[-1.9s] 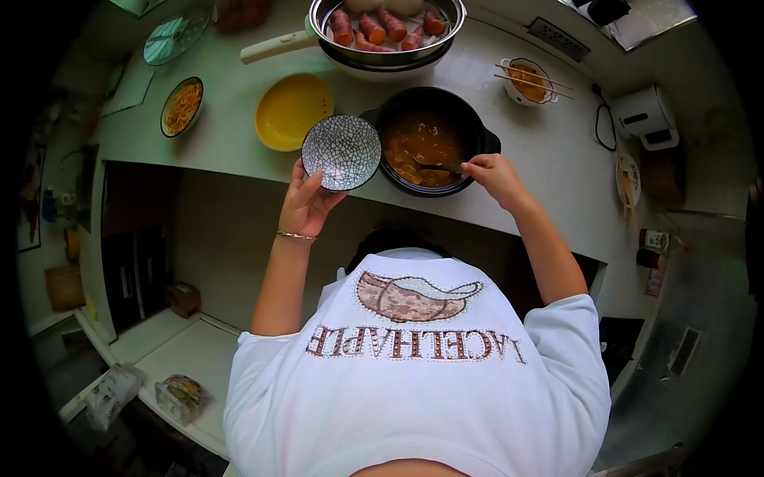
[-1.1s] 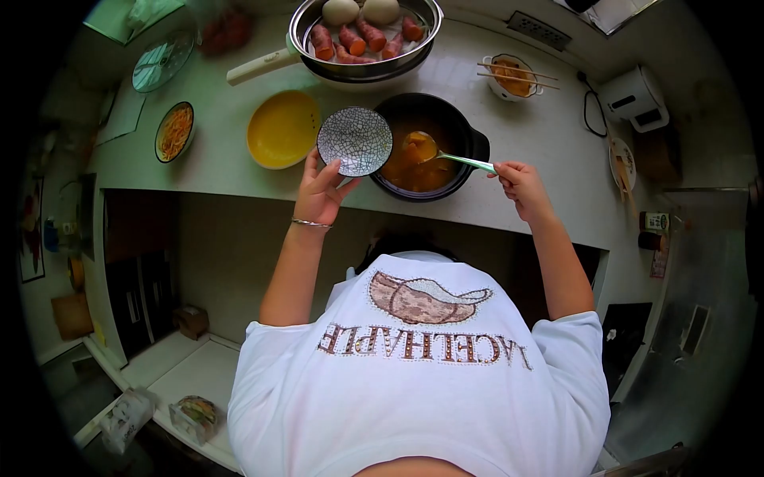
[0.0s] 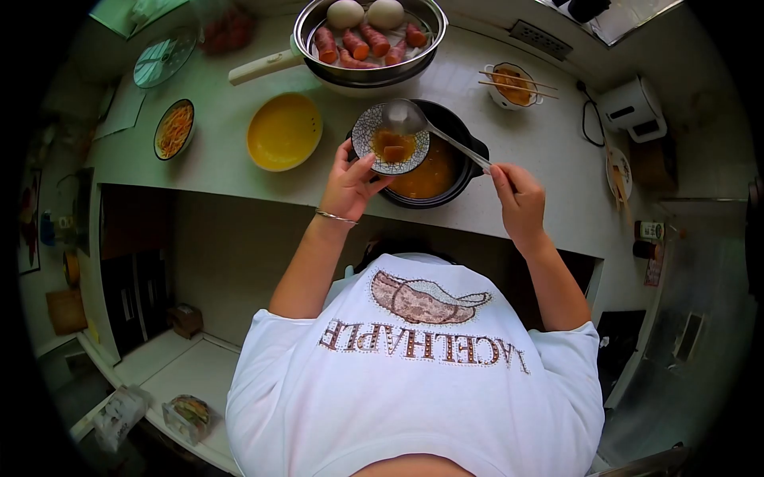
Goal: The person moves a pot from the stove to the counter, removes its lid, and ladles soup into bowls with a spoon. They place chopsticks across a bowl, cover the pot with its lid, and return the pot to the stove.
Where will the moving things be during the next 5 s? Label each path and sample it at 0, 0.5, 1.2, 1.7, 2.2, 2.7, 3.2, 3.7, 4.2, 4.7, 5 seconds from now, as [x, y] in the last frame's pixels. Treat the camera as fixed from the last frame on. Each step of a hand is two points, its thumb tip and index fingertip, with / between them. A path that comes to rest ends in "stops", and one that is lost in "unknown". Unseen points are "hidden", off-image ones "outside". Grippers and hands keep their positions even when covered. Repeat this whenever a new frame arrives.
crackle-patterned bowl: [390, 138] [349, 139] [347, 139] [356, 138] [391, 143] [399, 144] [353, 145] [342, 147] [346, 144] [357, 141] [377, 145]
metal ladle: [437, 132] [452, 150] [420, 183] [447, 166] [455, 149] [439, 141] [455, 142] [430, 167] [416, 180] [449, 163] [471, 148]
left hand: [373, 158]/[366, 140] [331, 161]/[327, 141] [328, 161]/[325, 141] [338, 160]/[332, 140] [378, 162]/[367, 142] [382, 163]/[374, 142] [339, 168]/[330, 146] [326, 171]/[319, 150] [330, 167]/[323, 147] [342, 163]/[334, 142] [362, 165]/[351, 143]
right hand: [493, 170]/[493, 170] [477, 166]/[485, 175] [462, 187]/[460, 201] [495, 174]/[490, 188] [520, 157]/[513, 173] [482, 184]/[491, 185] [489, 166]/[494, 174] [457, 170]/[458, 177] [456, 187]/[452, 200] [497, 176]/[491, 189] [532, 165]/[524, 179]

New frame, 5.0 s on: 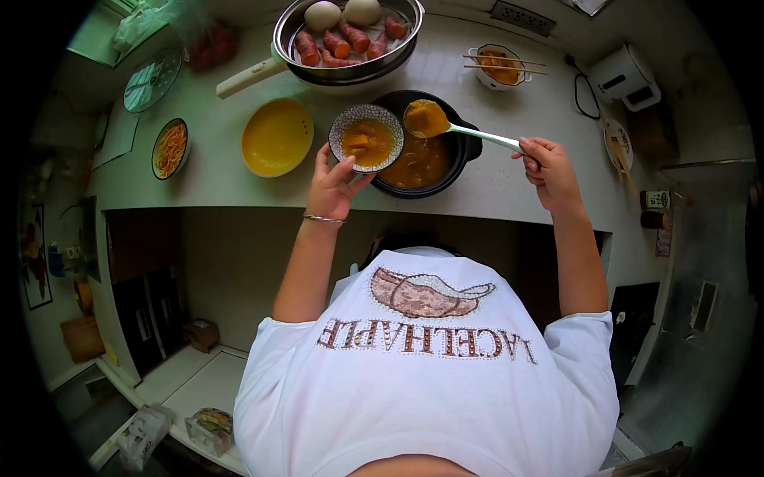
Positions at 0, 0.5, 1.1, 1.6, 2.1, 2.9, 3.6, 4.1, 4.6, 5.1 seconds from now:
crackle-patterned bowl: [366, 138] [391, 136] [347, 145] [321, 146] [321, 145] [357, 135] [383, 132] [366, 136] [337, 148] [337, 147]
metal ladle: [460, 130] [432, 131] [445, 127] [437, 145] [416, 172] [458, 131] [416, 135] [448, 105] [441, 141] [411, 171]
left hand: [353, 160]/[340, 140] [374, 156]/[365, 136] [331, 170]/[325, 148] [308, 173]/[304, 151] [307, 172]/[303, 152] [347, 159]/[334, 139] [367, 153]/[357, 134] [351, 160]/[345, 142] [320, 173]/[315, 152] [321, 172]/[315, 151]
right hand: [524, 140]/[518, 155] [480, 167]/[490, 170] [489, 146]/[492, 154] [482, 149]/[494, 154] [460, 169]/[461, 182] [519, 138]/[515, 155] [470, 174]/[481, 171] [509, 140]/[505, 149] [458, 154]/[469, 160] [452, 171]/[452, 185]

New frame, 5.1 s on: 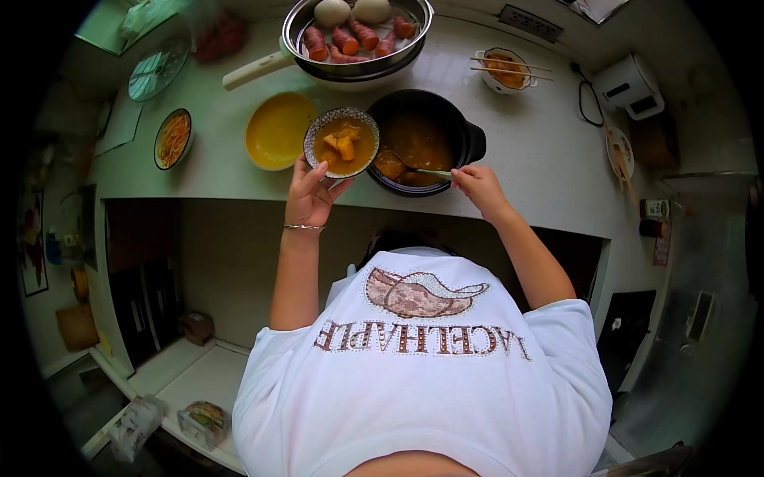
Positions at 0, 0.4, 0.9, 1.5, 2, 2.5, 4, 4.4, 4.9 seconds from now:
crackle-patterned bowl: [343, 142] [350, 137] [373, 134] [385, 133] [373, 130] [341, 141] [383, 129] stops
metal ladle: [414, 169] [425, 168] [468, 129] [426, 128] [451, 105] [451, 138] [462, 122] [439, 125] [432, 119]
left hand: [326, 167]/[320, 146] [334, 160]/[327, 140] [360, 156]/[349, 138] [369, 154]/[360, 136] [356, 154]/[349, 134] [327, 167]/[320, 147] [370, 151]/[360, 135] [378, 143]/[367, 130] [374, 149]/[363, 131]
right hand: [455, 172]/[455, 185] [471, 174]/[469, 189] [531, 143]/[527, 160] [477, 163]/[493, 168] [510, 148]/[510, 154] [474, 149]/[485, 155] [531, 136]/[525, 154] [499, 150]/[504, 163] [488, 161]/[504, 168]

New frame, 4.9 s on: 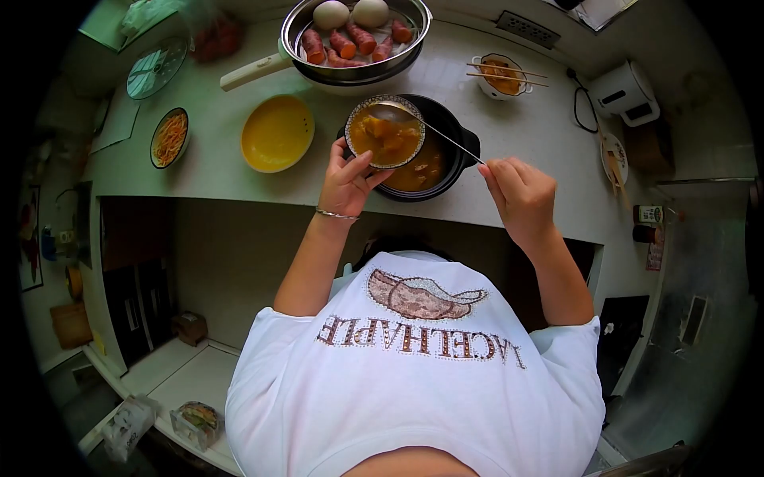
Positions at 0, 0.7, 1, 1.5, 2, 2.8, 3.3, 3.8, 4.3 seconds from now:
crackle-patterned bowl: [384, 132] [349, 139] [326, 145] [328, 145] [346, 140] [385, 135] [378, 136] [333, 150] [325, 157]
metal ladle: [427, 125] [458, 118] [441, 134] [409, 169] [433, 164] [436, 131] [428, 120] [445, 155] [416, 164]
left hand: [370, 154]/[359, 136] [333, 163]/[327, 144] [313, 170]/[306, 152] [314, 171]/[309, 153] [330, 163]/[325, 144] [371, 157]/[359, 136] [363, 158]/[352, 139] [317, 175]/[310, 154] [305, 183]/[299, 160]
right hand: [482, 168]/[497, 174] [510, 155]/[510, 165] [470, 150]/[475, 158] [447, 169]/[447, 182] [479, 171]/[476, 185] [504, 140]/[498, 158] [492, 159]/[496, 164] [482, 160]/[483, 177] [458, 165]/[472, 173]

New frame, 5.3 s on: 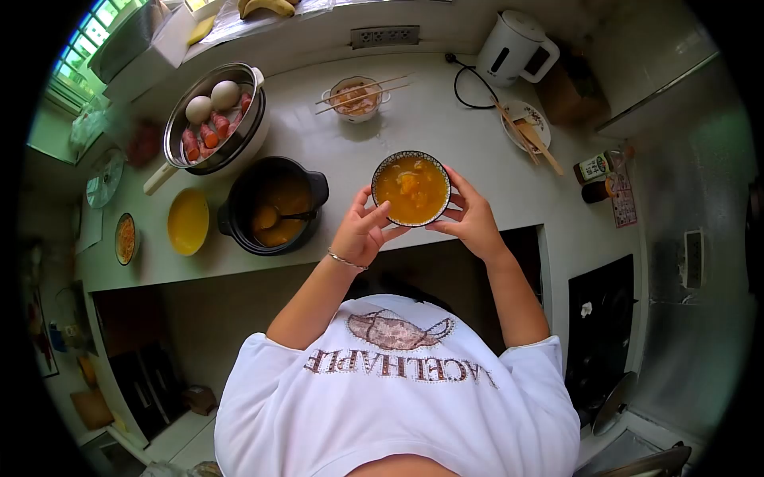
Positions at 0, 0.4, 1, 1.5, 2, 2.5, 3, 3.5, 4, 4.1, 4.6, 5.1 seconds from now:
crackle-patterned bowl: [411, 188] [436, 166] [419, 158] stops
yellow pot lid: [189, 222] [189, 222] [189, 222] [189, 222] [189, 222] [189, 223] [190, 223] [173, 221] [243, 169] [243, 180] [242, 213] [247, 210]
left hand: [389, 202]/[386, 185] [423, 175]/[419, 162] [406, 157]/[405, 153] [380, 175]/[376, 179] [202, 243]/[212, 254] [187, 247]/[194, 242] [188, 248]/[192, 242] [149, 265]/[160, 253] [217, 237]/[244, 241] [225, 255]/[255, 268] [198, 256]/[219, 257] [193, 241]/[204, 240]
right hand: [431, 227]/[445, 166] [455, 190]/[460, 149] [438, 175]/[438, 141] [454, 161]/[467, 127] [341, 181]/[343, 189] [343, 179]/[342, 173] [257, 215]/[256, 203] [183, 222]/[182, 218] [234, 163]/[243, 157] [232, 164]/[244, 158] [234, 211]/[236, 189] [237, 212]/[240, 188]

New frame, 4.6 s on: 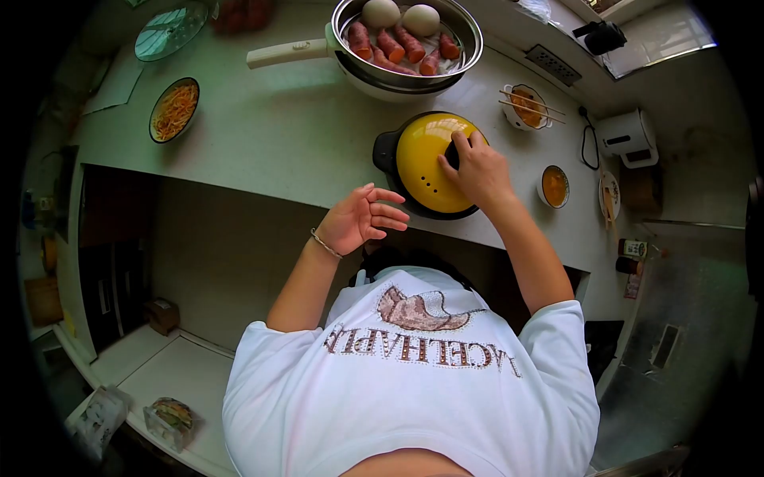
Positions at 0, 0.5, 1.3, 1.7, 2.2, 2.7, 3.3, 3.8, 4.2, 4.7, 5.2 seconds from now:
metal ladle: [455, 185] [455, 185] [455, 185] [536, 249] [596, 359] [611, 387] [608, 389] [612, 388] [614, 390] [614, 390] hidden
black cooking pot: [436, 168] [436, 168] [441, 166] [506, 201] [605, 321] [625, 362] stops
yellow pot lid: [442, 162] [445, 161] [444, 163] [511, 200] [609, 321] [629, 362] stops
left hand: [369, 185]/[401, 199] [360, 160]/[380, 167] [386, 130]/[397, 141] [477, 148]/[479, 166] [623, 279]/[612, 285] [645, 334]/[638, 332] [640, 345]/[632, 342] [641, 343]/[634, 343] [645, 336]/[635, 336] [616, 343]/[612, 340] [559, 255]/[556, 255]
right hand: [446, 158]/[460, 137] [443, 160]/[457, 137] [508, 161]/[495, 173] [563, 216]/[546, 227] [616, 349]/[603, 353] [623, 390]/[612, 391] [613, 394]/[605, 394] [614, 392]/[606, 392] [620, 400]/[615, 404] [654, 344]/[649, 351] [601, 258]/[598, 253]

